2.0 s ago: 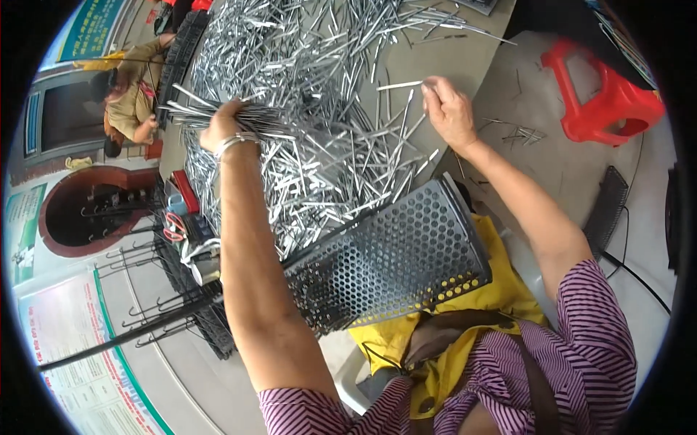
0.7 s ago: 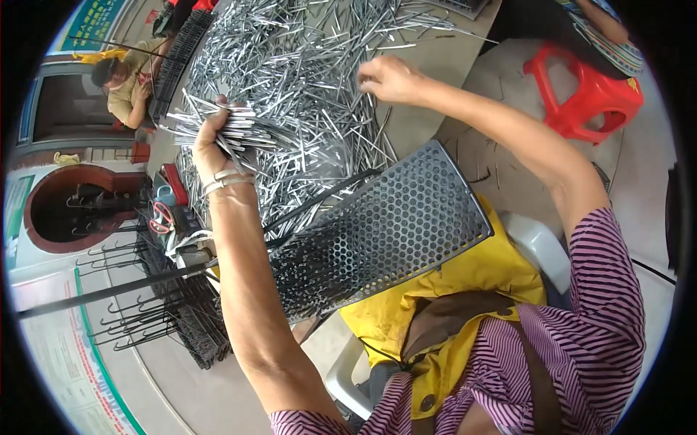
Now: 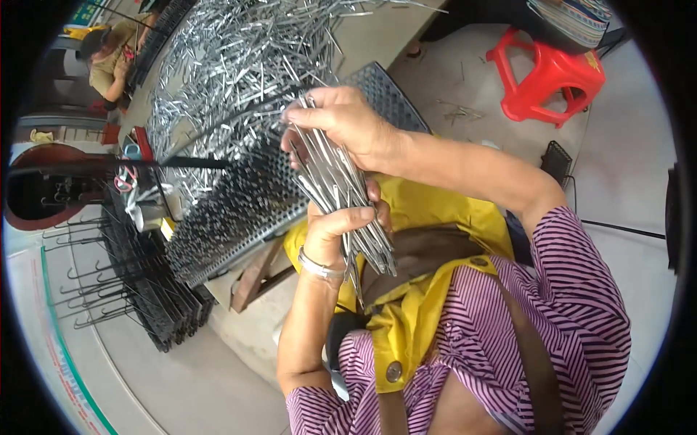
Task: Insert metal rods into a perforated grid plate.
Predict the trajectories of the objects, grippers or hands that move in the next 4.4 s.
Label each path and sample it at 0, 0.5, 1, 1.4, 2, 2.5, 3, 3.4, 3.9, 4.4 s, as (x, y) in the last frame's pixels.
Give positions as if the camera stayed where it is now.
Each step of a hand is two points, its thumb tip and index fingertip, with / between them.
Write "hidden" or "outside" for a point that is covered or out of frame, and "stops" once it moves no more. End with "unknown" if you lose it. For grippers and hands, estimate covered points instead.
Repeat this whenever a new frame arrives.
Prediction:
bundle of metal rods: (340, 194) (360, 226) (353, 226) (360, 221) stops
few thin metal rods: hidden (339, 165) (307, 101) (292, 118) hidden hidden hidden hidden hidden hidden
few thin metal rods: hidden hidden hidden hidden hidden (339, 155) (281, 122) (275, 126) hidden hidden
left hand: (368, 215)/(361, 179) (383, 244)/(374, 211) (382, 248)/(371, 210) (388, 248)/(382, 219) (388, 245)/(379, 221) (386, 243)/(378, 217) (386, 243)/(378, 217) (387, 244)/(379, 216) (387, 243)/(378, 213) (384, 239)/(375, 207)
right hand: (289, 112)/(284, 117) (329, 138)/(327, 147) (311, 76)/(308, 82) (286, 104)/(287, 102) (292, 125)/(300, 119) (325, 129)/(333, 138) (274, 100)/(284, 99) (264, 116)/(275, 112) (273, 135)/(276, 130) (328, 172)/(334, 165)

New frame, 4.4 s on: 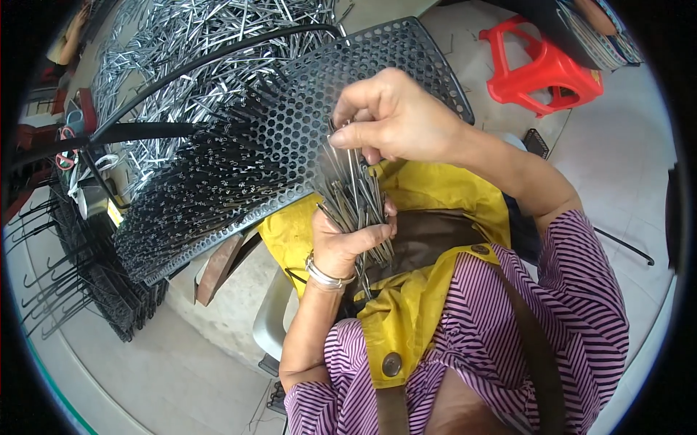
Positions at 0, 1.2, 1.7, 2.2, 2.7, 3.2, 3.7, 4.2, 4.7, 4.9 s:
few thin metal rods: (351, 161) (309, 45) hidden hidden hidden hidden hidden hidden hidden hidden
few thin metal rods: hidden hidden hidden (337, 172) (329, 53) (266, 80) hidden hidden hidden hidden
left hand: (388, 233)/(377, 193) (386, 232)/(379, 199) (384, 233)/(374, 195) (388, 241)/(378, 199) (384, 242)/(370, 183) (384, 241)/(369, 178) (387, 240)/(376, 186) (384, 238)/(369, 174) stops
right hand: (333, 149)/(337, 138) (313, 9)/(324, 10) (275, 58)/(305, 56) (326, 157)/(330, 151) (330, 26)/(341, 34) (270, 66)/(293, 59) (271, 63)/(276, 65) (255, 63)/(248, 59) (292, 79)/(288, 73) (316, 137)/(320, 122)

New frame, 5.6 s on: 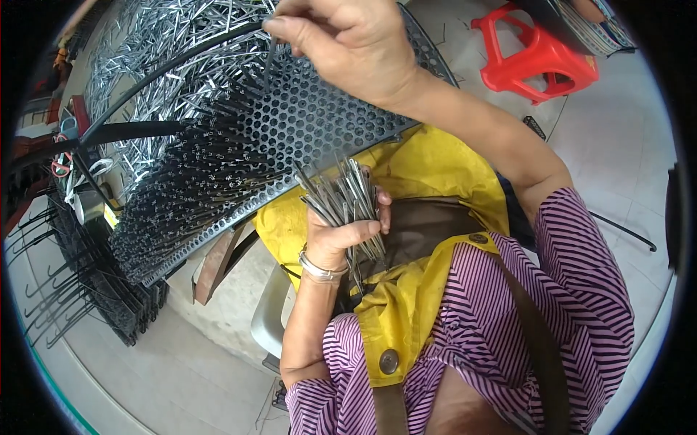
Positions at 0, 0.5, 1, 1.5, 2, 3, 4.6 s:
thin metal rod: (270, 60) (261, 76) hidden hidden hidden hidden hidden
left hand: (376, 232)/(365, 170) (376, 230)/(369, 173) (379, 233)/(376, 179) (384, 230)/(379, 191) (383, 226)/(378, 188) (373, 231)/(367, 193) (374, 225)/(366, 192)
right hand: (283, 19)/(295, 17) (260, 37)/(267, 40) (283, 113)/(293, 96) (289, 69)/(300, 68) (235, 55)/(254, 52) (288, 161)/(313, 125) (348, 40)/(344, 49)

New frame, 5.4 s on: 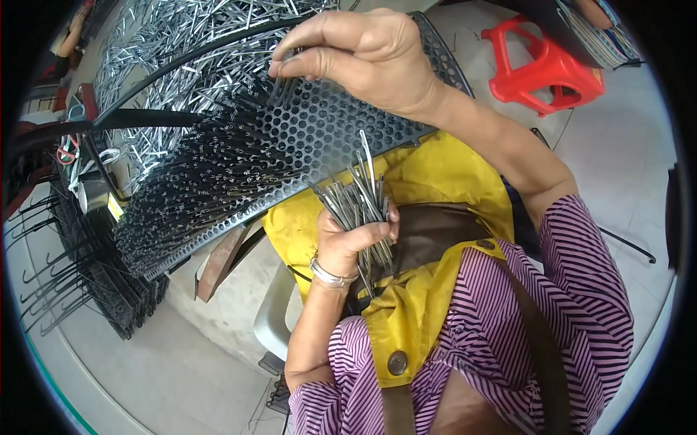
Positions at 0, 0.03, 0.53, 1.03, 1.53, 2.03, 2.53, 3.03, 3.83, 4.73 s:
bundle of metal rods: (359, 209) (359, 209) (360, 211) (358, 209) (352, 216) (358, 216) (356, 214) (356, 214) (357, 216) (361, 228)
few thin metal rods: (282, 87) (281, 89) (275, 106) hidden hidden hidden hidden hidden hidden hidden
thin metal rod: (367, 156) (367, 155) (368, 156) (365, 154) (355, 160) (375, 176) (288, 98) hidden hidden hidden
left hand: (387, 229)/(383, 200) (387, 228)/(383, 200) (387, 228)/(384, 204) (386, 228)/(382, 202) (383, 234)/(376, 202) (385, 234)/(378, 201) (384, 233)/(373, 189) (385, 235)/(372, 189) (387, 230)/(377, 195) (386, 233)/(381, 209)
right hand: (291, 60)/(284, 56) (290, 67)/(283, 59) (288, 88)/(275, 84) (238, 101)/(264, 88) (318, 115)/(331, 102) (359, 152)/(360, 158) (285, 59)/(287, 58) (245, 121)/(253, 116) (362, 172)/(359, 162) (379, 152)/(378, 150)

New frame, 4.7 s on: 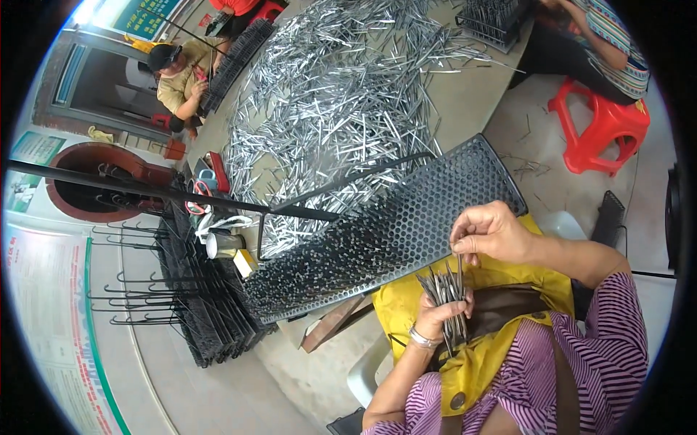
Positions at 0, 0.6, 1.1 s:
few thin metal rods: (460, 272) (421, 210) (397, 216)
left hand: (463, 306)/(462, 289) (461, 304)/(456, 275) (460, 304)/(456, 274)
right hand: (457, 247)/(456, 245) (429, 183)/(423, 180) (397, 200)/(394, 194)

